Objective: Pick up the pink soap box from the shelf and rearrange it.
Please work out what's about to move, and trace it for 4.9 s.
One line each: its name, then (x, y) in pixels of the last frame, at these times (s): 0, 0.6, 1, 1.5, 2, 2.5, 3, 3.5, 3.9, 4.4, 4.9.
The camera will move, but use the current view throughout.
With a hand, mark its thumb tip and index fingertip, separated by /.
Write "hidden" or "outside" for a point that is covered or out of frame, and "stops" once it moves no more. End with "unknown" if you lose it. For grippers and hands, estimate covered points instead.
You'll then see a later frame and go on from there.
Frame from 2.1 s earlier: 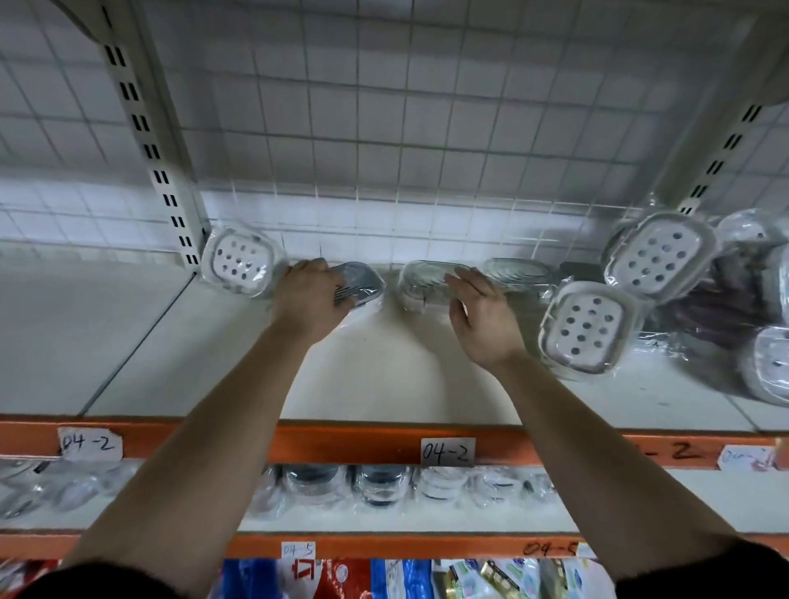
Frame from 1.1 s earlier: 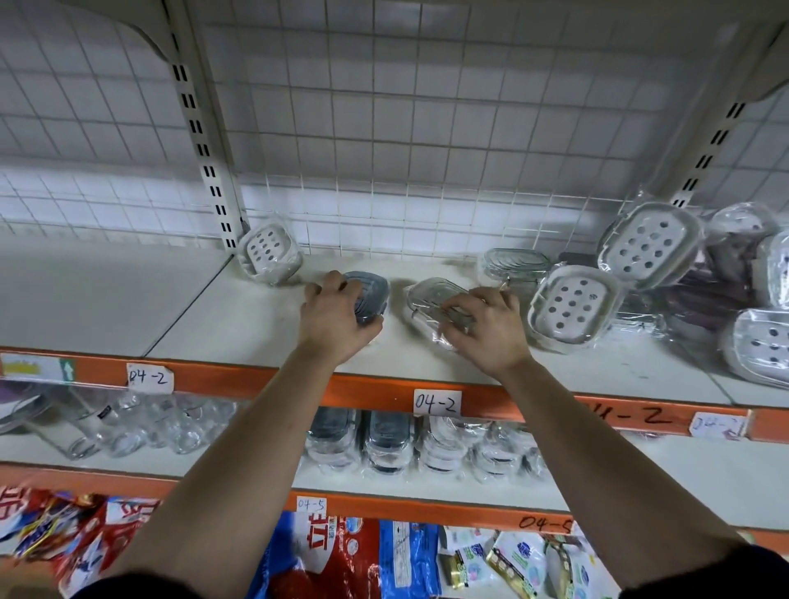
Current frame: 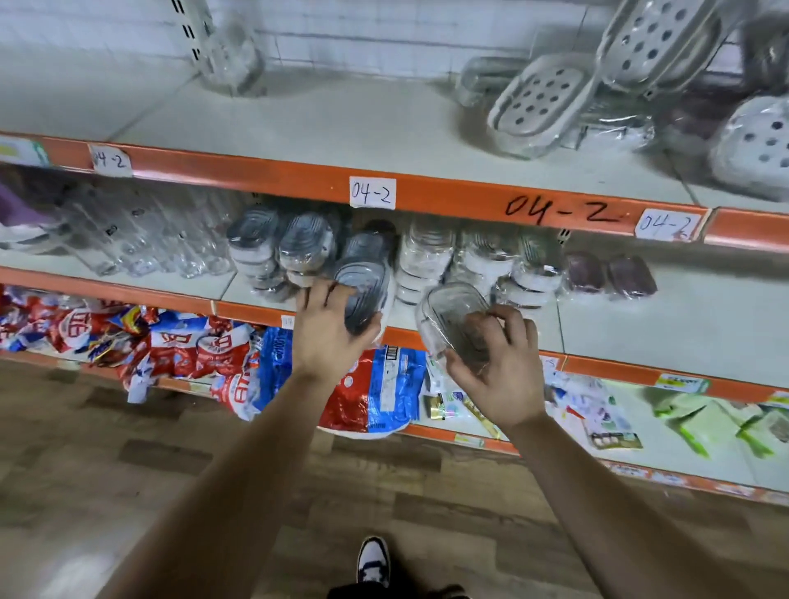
blue-lidded soap box: (362, 294) (365, 245) (369, 245) (364, 254) stops
green-lidded soap box: (455, 324) (434, 336) (442, 337) (501, 352) (588, 338) (568, 298) (567, 294) (567, 295) (593, 293) hidden hidden
left hand: (377, 314)/(350, 298) (380, 256)/(363, 243) (384, 250)/(365, 240) (442, 308)/(437, 302) (522, 342)/(516, 342) (517, 340)/(511, 341) (517, 337)/(510, 342) (515, 342)/(509, 346) (541, 330)/(535, 330) (576, 259)/(559, 260) (380, 136)/(372, 143)
right hand: (450, 349)/(470, 325) (428, 353)/(447, 340) (435, 353)/(453, 343) (499, 369)/(513, 356) (597, 345)/(600, 343) (584, 307)/(582, 307) (570, 299)/(577, 299) (567, 302)/(565, 301) (601, 318)/(594, 315) (659, 251)/(644, 278) (483, 132)/(470, 138)

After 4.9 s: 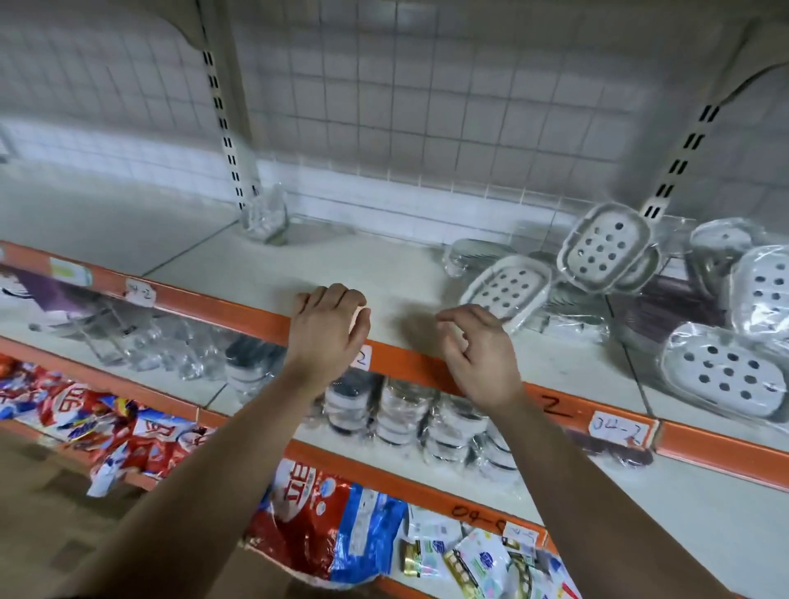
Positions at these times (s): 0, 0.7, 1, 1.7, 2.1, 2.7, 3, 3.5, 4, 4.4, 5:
green-lidded soap box: (265, 215) (262, 209) (275, 221) (349, 239) (350, 253) (358, 252) (359, 253) (358, 255) (357, 254) (363, 268) (481, 369)
green-lidded soap box: (507, 293) (507, 293) (507, 293) (507, 293) (507, 293) (495, 289) (504, 297) (486, 281) (420, 283) (430, 294) (655, 460)
left hand: (359, 310)/(355, 310) (282, 232)/(278, 204) (291, 248)/(283, 232) (346, 248)/(343, 229) (335, 256)/(315, 253) (360, 268)/(355, 263) (361, 269)/(355, 265) (361, 267)/(356, 263) (373, 285)/(358, 262) (375, 294)/(365, 268) (506, 407)/(480, 353)
right hand: (444, 323)/(437, 321) (381, 285)/(383, 295) (386, 282)/(387, 293) (416, 286)/(413, 289) (408, 282)/(406, 283) (500, 279)/(507, 274) (532, 304)/(557, 303) (499, 284)/(533, 281) (421, 288)/(438, 288) (436, 308)/(449, 286) (583, 437)/(583, 394)

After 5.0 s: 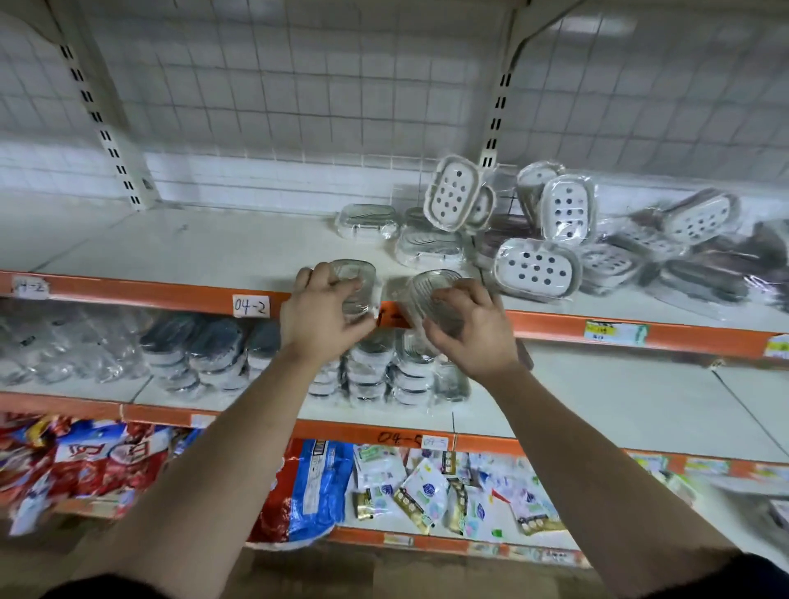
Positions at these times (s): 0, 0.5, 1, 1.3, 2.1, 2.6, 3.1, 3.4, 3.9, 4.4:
green-lidded soap box: (353, 290) (406, 408) (416, 422) (426, 434) (482, 424) (469, 363) (465, 359) (460, 366) stops
green-lidded soap box: (436, 303) (497, 422) (472, 388) (463, 375) stops
left hand: (373, 314)/(356, 282) (423, 437)/(407, 405) (430, 445)/(416, 422) (438, 457)/(426, 433) (492, 438)/(479, 418) (484, 378)/(468, 360) (478, 379)/(462, 358) (479, 405)/(470, 398) (475, 348)/(465, 357) (381, 253)/(374, 261)
right hand: (427, 323)/(434, 299) (488, 442)/(498, 421) (465, 397)/(479, 386) (454, 374)/(467, 369) (519, 398)/(511, 392) (525, 428)/(521, 424) (522, 431)/(518, 425) (528, 418)/(525, 412) (532, 342)/(527, 351) (449, 252)/(448, 259)

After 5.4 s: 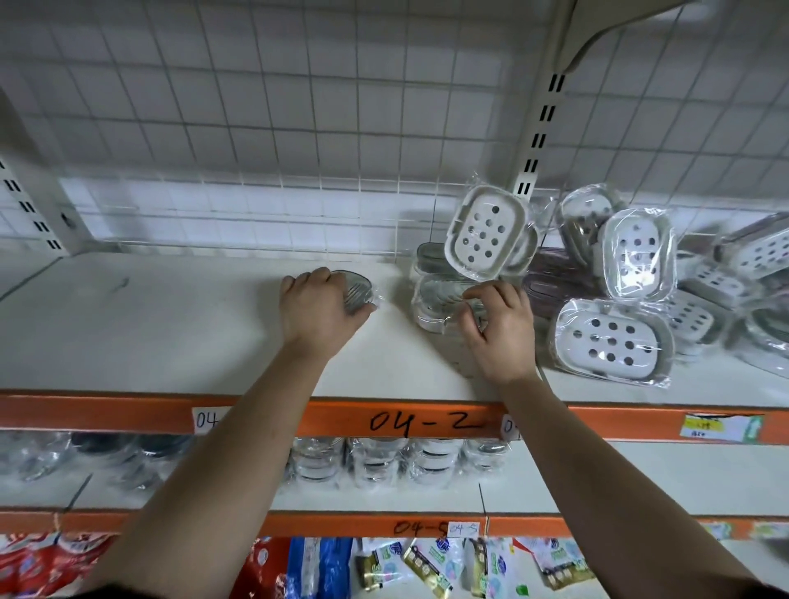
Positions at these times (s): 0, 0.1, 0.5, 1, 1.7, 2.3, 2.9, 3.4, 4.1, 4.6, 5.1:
green-lidded soap box: (349, 293) (348, 298) (348, 299) (354, 300) (401, 348) (579, 549) (562, 503) (518, 413) (516, 431) (512, 436) (508, 441)
green-lidded soap box: (446, 305) (446, 305) (439, 311) (432, 324) (500, 370) (664, 532) (627, 519) (591, 502) (591, 488) (502, 440) (448, 417)
left hand: (368, 310)/(336, 303) (369, 310)/(338, 314) (354, 316)/(344, 304) (370, 325)/(357, 305) (429, 370)/(398, 347) (589, 567)/(539, 525) (575, 516)/(546, 490) (528, 422)/(497, 409) (511, 461)/(500, 436) (450, 502)/(443, 494) (417, 513)/(412, 507)
right hand: (466, 303)/(468, 300) (466, 305)/(468, 301) (455, 322)/(459, 307) (437, 337)/(437, 316) (529, 361)/(504, 338) (711, 563)/(680, 516) (635, 528)/(629, 512) (591, 508)/(592, 497) (587, 493)/(595, 481) (495, 445)/(504, 432) (433, 410)/(447, 404)

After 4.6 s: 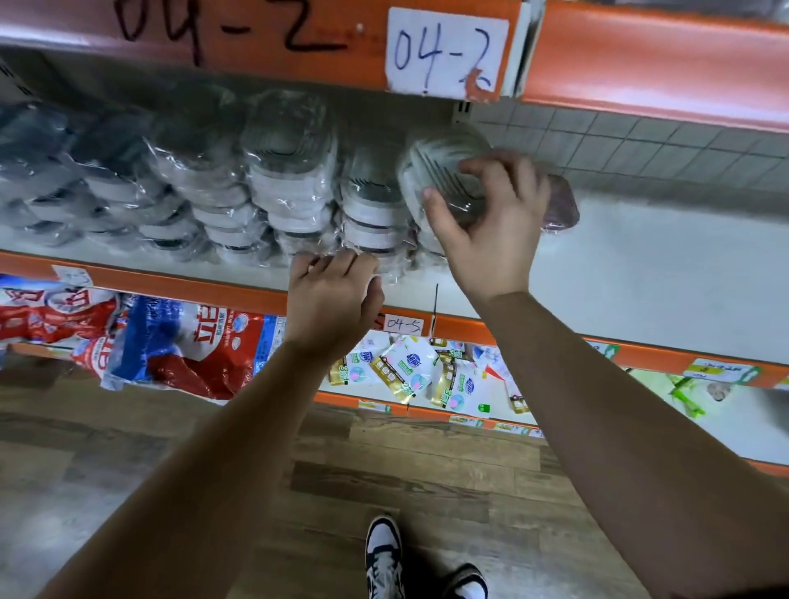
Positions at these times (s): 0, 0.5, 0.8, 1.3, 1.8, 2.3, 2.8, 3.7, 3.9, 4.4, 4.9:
green-lidded soap box: (446, 182) (376, 149) (376, 146) (366, 159) (375, 168) stops
left hand: (369, 274)/(365, 267) (327, 284)/(326, 280) (336, 277)/(337, 271) (338, 282)/(338, 273) (360, 254)/(352, 257) (392, 9)/(376, 33) outside outside outside outside outside
right hand: (435, 190)/(459, 179) (349, 131)/(384, 139) (347, 131)/(386, 136) (353, 158)/(375, 150) (429, 239)/(437, 221) outside outside outside outside outside outside

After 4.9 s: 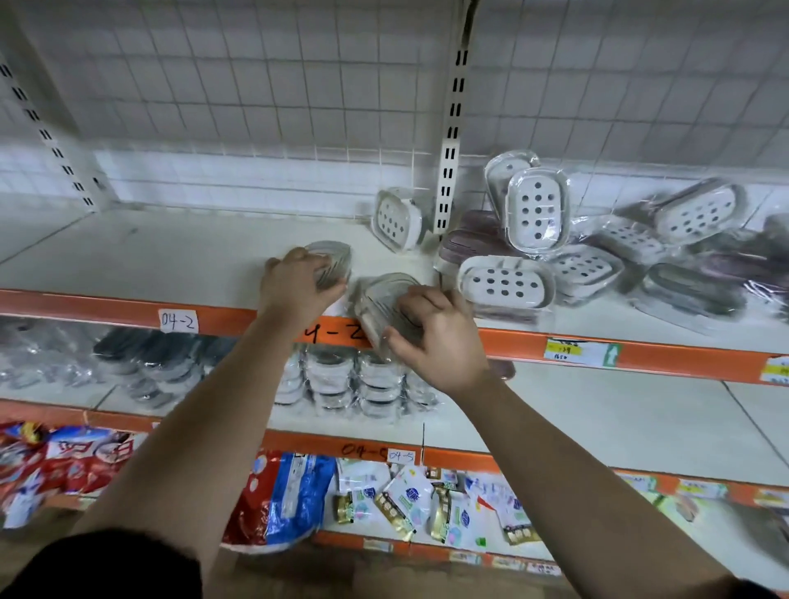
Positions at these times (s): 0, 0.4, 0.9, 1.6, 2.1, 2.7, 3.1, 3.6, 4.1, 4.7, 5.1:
green-lidded soap box: (392, 314) (456, 393) (500, 465) (494, 450) (496, 432) (494, 438) (488, 444) (477, 422) (359, 394) (271, 339) (263, 344)
green-lidded soap box: (323, 266) (372, 311) (425, 442) (447, 350) (444, 336) (438, 347) stops
left hand: (343, 280)/(327, 259) (390, 331)/(368, 307) (436, 465)/(414, 438) (465, 365)/(442, 358) (468, 345)/(437, 323) (449, 361)/(429, 347) (433, 404)/(426, 378) (409, 420)/(401, 402) (317, 422)/(312, 407) (245, 393)/(247, 381) (244, 403)/(247, 392)
right hand: (387, 330)/(399, 313) (457, 423)/(467, 388) (501, 480)/(507, 462) (491, 456)/(500, 444) (492, 437)/(501, 426) (490, 441)/(500, 432) (485, 451)/(494, 440) (469, 437)/(483, 427) (349, 410)/(365, 397) (256, 343)/(278, 332) (252, 354)/(269, 337)

